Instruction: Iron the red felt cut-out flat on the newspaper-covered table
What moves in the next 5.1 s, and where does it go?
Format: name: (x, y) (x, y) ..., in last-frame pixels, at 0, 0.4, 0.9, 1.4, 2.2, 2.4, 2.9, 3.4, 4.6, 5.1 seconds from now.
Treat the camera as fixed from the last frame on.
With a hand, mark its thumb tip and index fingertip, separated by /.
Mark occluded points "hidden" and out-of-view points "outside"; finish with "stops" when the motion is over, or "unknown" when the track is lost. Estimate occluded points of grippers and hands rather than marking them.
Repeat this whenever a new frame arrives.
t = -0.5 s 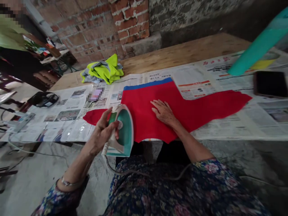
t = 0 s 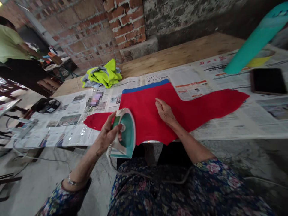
teal and white electric iron: (123, 133) (114, 125) (136, 102) (111, 112) (145, 118) (143, 116) (142, 115) (158, 93) (197, 127) (236, 106)
left hand: (125, 125)/(118, 110) (117, 116)/(109, 103) (139, 90)/(134, 83) (111, 99)/(106, 94) (147, 100)/(138, 96) (134, 103)/(134, 98) (132, 121)/(133, 112) (136, 121)/(133, 112) (133, 118)/(129, 110) (150, 130)/(153, 119)
right hand: (155, 102)/(152, 98) (154, 103)/(152, 99) (156, 106)/(154, 102) (153, 108)/(153, 103) (157, 104)/(155, 102) (154, 103)/(153, 103) (129, 106)/(136, 96) (149, 85)/(153, 78) (186, 115)/(186, 102) (219, 89)/(227, 79)

